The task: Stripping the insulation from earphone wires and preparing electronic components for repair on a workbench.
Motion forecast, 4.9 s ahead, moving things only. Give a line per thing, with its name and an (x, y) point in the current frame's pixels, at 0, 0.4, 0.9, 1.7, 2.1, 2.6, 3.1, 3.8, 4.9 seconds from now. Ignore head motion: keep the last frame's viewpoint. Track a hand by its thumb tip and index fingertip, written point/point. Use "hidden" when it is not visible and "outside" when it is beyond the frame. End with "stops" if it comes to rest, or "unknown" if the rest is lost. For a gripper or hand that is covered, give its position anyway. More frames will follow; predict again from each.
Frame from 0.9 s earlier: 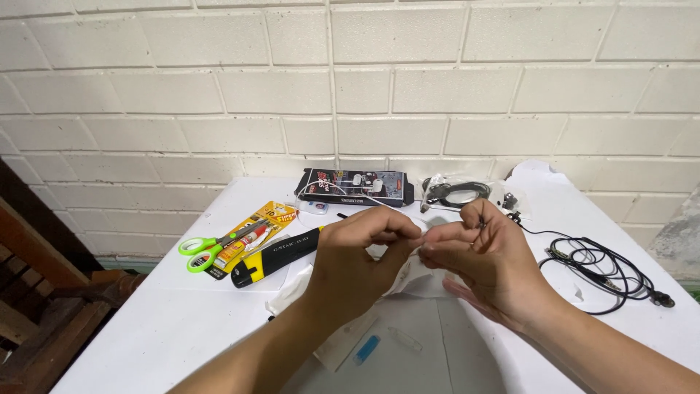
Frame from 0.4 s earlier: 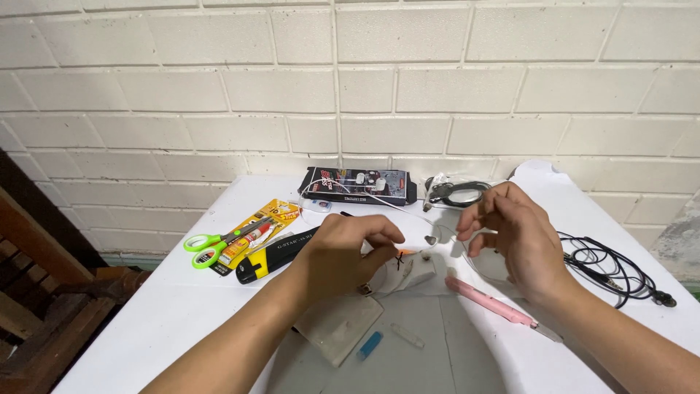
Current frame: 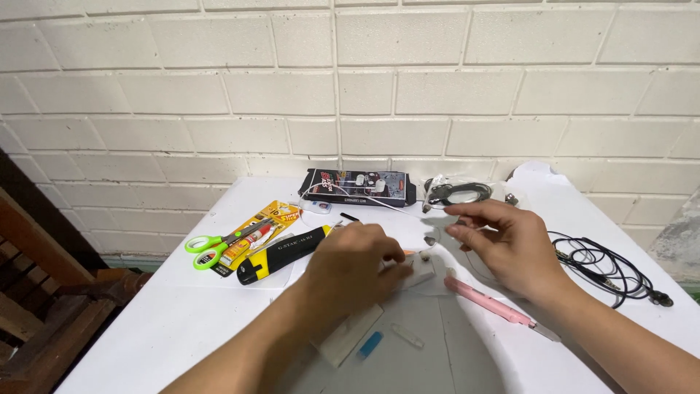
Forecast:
white earphone cable: (421, 222) (420, 222) (413, 225) (376, 225) (377, 228) (363, 236) (384, 243) (342, 199) (419, 220)
left hand: (407, 257)/(404, 252) (389, 247)/(391, 247) (372, 241)/(373, 250) (363, 270)/(366, 272) (365, 247)/(372, 251) (348, 231)/(354, 215) (378, 203)/(384, 183) (77, 151)/(58, 120) (283, 166)/(296, 165)
right hand: (456, 228)/(451, 216) (442, 241)/(446, 239) (424, 285)/(428, 269) (450, 234)/(455, 241) (468, 218)/(464, 215) (467, 217)/(468, 227) (399, 296)/(405, 293) (546, 197)/(544, 192) (596, 170)/(602, 172)

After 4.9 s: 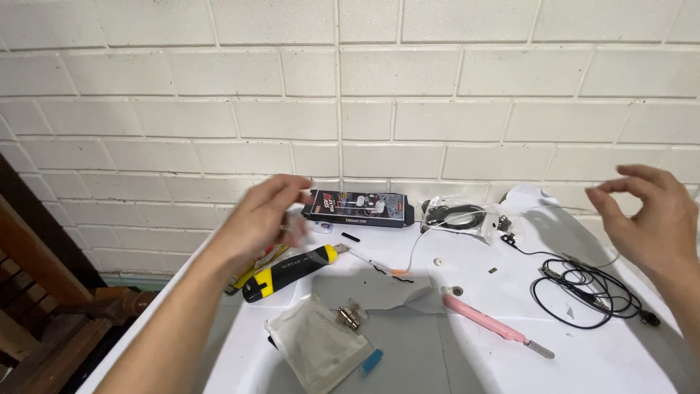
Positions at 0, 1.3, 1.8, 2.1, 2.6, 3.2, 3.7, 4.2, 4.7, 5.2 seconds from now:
white earphone cable: (421, 239) (426, 250) (428, 271) (431, 279) (452, 283) (453, 303) (427, 275) (429, 273) (431, 278) (434, 278)
left hand: (294, 187)/(305, 186) (367, 222)/(366, 191) (259, 216)/(236, 179) (401, 278)/(409, 237) (416, 274)/(424, 272) (437, 292)/(445, 287) (412, 266)/(418, 253) (412, 273)/(407, 244) (419, 284)/(405, 240) (419, 287)/(401, 240)
right hand: (584, 193)/(590, 195) (478, 295)/(485, 303) (478, 286)/(476, 292) (466, 306)/(477, 316) (497, 301)/(504, 307) (431, 287)/(414, 278) (441, 284)/(429, 265) (434, 301)/(426, 266) (435, 294)/(436, 270) (443, 286)/(459, 259)

